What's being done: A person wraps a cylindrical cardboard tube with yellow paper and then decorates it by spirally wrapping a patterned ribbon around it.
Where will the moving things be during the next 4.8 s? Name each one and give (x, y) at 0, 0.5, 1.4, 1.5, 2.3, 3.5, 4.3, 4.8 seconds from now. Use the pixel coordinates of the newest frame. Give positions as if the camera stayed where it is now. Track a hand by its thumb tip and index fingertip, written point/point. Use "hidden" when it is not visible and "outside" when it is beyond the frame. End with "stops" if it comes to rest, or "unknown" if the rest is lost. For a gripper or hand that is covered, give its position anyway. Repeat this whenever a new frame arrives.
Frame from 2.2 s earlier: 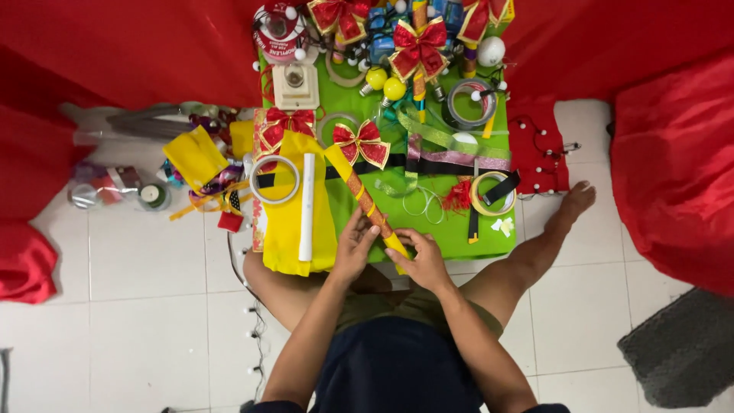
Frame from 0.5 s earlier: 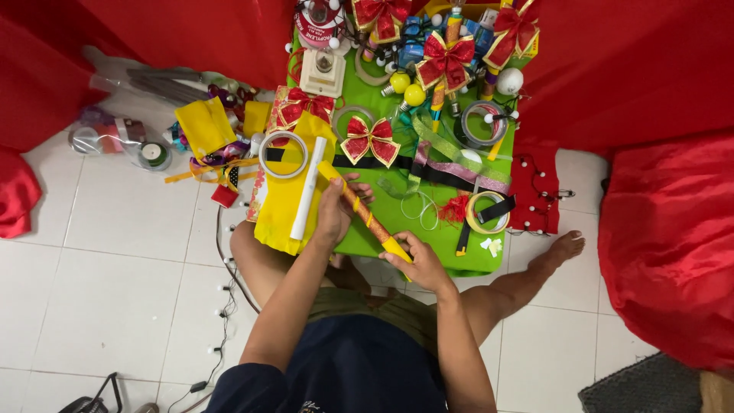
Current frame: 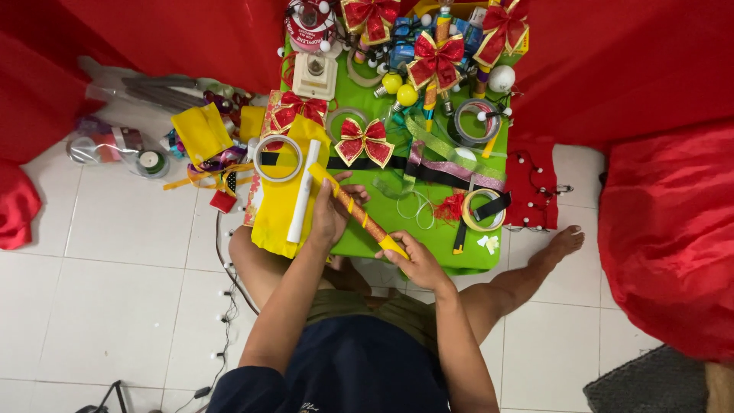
yellow tube wrapped with orange glitter ribbon: (360, 215) (380, 208) (364, 199) (364, 198) (363, 198) (364, 205) (365, 205) (359, 217)
left hand: (323, 180)/(349, 172) (374, 210)/(371, 183) (358, 201)/(359, 179) (358, 201)/(359, 180) (358, 201)/(355, 179) (358, 202)/(358, 193) (356, 201)/(356, 191) (364, 224)/(362, 207)
right hand: (386, 251)/(383, 239) (384, 257)/(384, 239) (384, 251)/(384, 234) (384, 251)/(384, 234) (379, 253)/(382, 231) (378, 256)/(381, 238) (386, 250)/(387, 233) (445, 238)/(464, 224)

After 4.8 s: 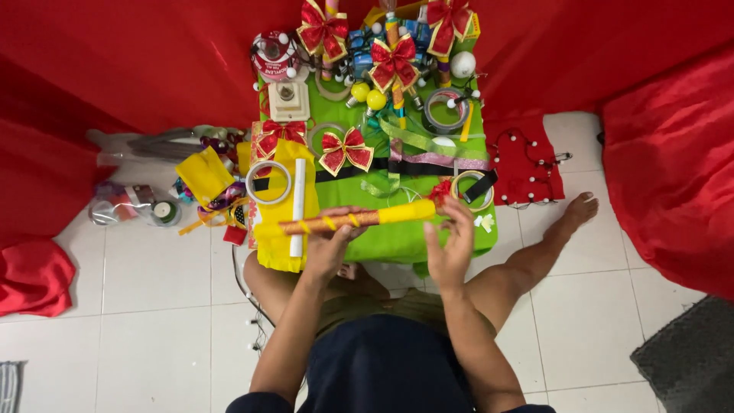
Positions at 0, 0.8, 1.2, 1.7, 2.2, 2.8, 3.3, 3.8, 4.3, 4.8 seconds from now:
yellow tube wrapped with orange glitter ribbon: (346, 220) (354, 253) (353, 258) (362, 253) (374, 261) (370, 259) (369, 258) (370, 258) (364, 255) (343, 247)
left hand: (352, 226)/(348, 210) (361, 262)/(353, 253) (349, 264)/(344, 250) (346, 253)/(352, 239) (359, 254)/(374, 246) (360, 253)/(377, 250) (358, 253)/(373, 249) (356, 250)/(372, 246) (351, 249)/(367, 244) (339, 250)/(344, 238)
right hand: (428, 222)/(444, 206) (424, 249)/(442, 233) (418, 272)/(427, 249) (408, 277)/(424, 264) (393, 300)/(416, 287) (399, 301)/(388, 291) (391, 292)/(400, 283) (394, 286)/(398, 284) (397, 289)/(396, 283) (401, 271)/(404, 273)

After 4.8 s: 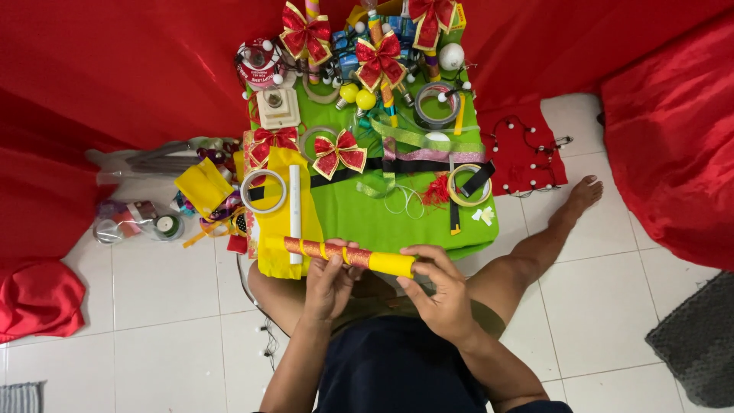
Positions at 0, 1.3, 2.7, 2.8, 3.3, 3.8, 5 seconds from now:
yellow tube wrapped with orange glitter ribbon: (342, 254) (326, 267) (329, 285) (329, 274) (343, 257) (346, 257) (334, 262)
left hand: (339, 256)/(344, 244) (345, 275)/(337, 261) (357, 292)/(354, 283) (353, 283)/(347, 272) (335, 255)/(347, 248) (343, 253)/(353, 250) (346, 268)/(345, 254)
right hand: (400, 275)/(405, 277) (413, 271)/(413, 256) (410, 269)/(397, 267) (414, 271)/(403, 264) (405, 295)/(403, 292) (402, 293)/(407, 291) (397, 280)/(396, 277)

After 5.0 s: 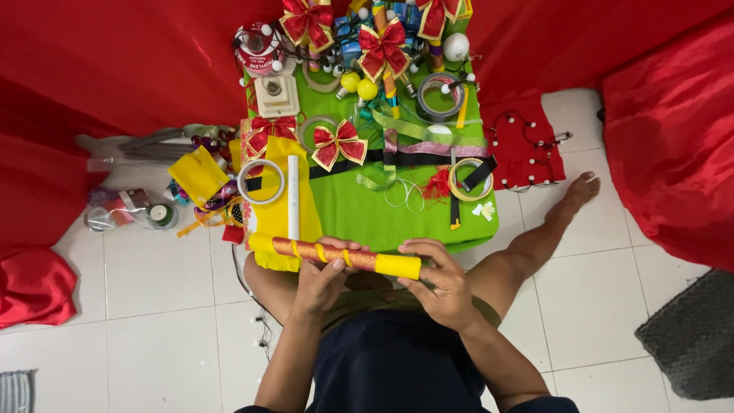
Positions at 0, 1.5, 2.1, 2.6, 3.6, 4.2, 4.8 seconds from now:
yellow tube wrapped with orange glitter ribbon: (334, 256) (333, 284) (335, 273) (340, 250) (326, 254) (383, 269) (386, 270)
left hand: (345, 262)/(345, 247) (360, 293)/(362, 289) (364, 283)/(362, 255) (353, 258)/(346, 242) (340, 256)/(336, 228) (394, 278)/(396, 249) (396, 278)/(400, 248)
right hand: (398, 275)/(397, 272) (416, 252)/(395, 256) (420, 253)/(395, 253) (427, 248)/(407, 245) (428, 248)/(425, 241) (397, 259)/(404, 237) (397, 255)/(404, 239)

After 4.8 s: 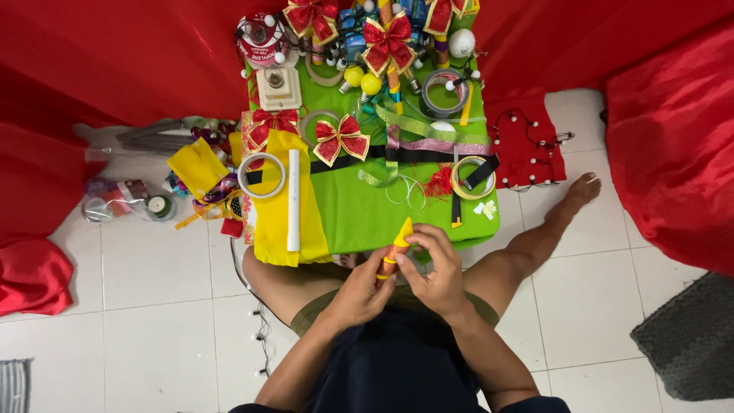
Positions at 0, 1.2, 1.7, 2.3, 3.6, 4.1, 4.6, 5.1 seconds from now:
yellow tube wrapped with orange glitter ribbon: (387, 267) (386, 281) (376, 274) (366, 266) (371, 306) (373, 307) (379, 302) (378, 305)
left hand: (396, 276)/(401, 246) (395, 288)/(406, 261) (385, 277)/(396, 252) (378, 265)/(390, 247) (380, 315)/(397, 310) (382, 317)/(400, 313) (391, 310)/(415, 297) (390, 311)/(413, 299)
right hand: (398, 253)/(406, 237) (410, 265)/(413, 260) (414, 267)/(412, 257) (401, 264)/(408, 263) (411, 320)/(408, 293) (407, 319)/(414, 300) (423, 289)/(424, 294) (416, 287)/(422, 292)

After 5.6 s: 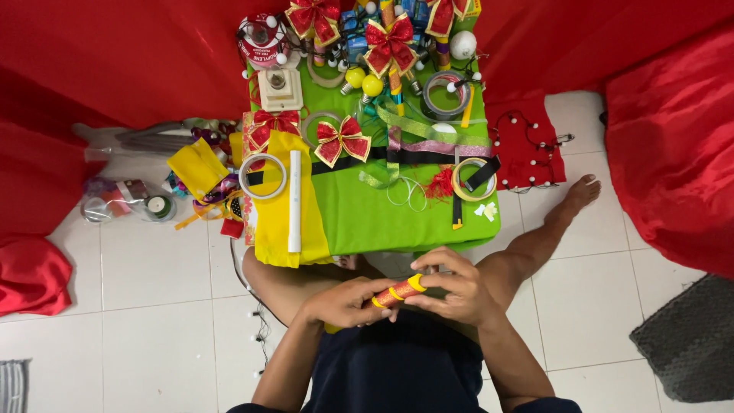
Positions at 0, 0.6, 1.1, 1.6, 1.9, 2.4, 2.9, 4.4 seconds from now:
yellow tube wrapped with orange glitter ribbon: (376, 303) (375, 300) (374, 301) (367, 267) (365, 265) (365, 263) (368, 266) (379, 276)
left hand: (389, 310)/(413, 295) (386, 307)/(410, 288) (388, 307)/(410, 290) (384, 266)/(394, 252) (381, 260)/(392, 251) (379, 257)/(389, 246) (380, 263)/(392, 247) (397, 284)/(401, 255)
right hand: (405, 297)/(421, 290) (408, 292)/(417, 282) (407, 294)/(417, 290) (405, 275)/(418, 268) (403, 269)/(412, 271) (409, 269)/(414, 260) (411, 264)/(412, 263) (401, 266)/(405, 252)

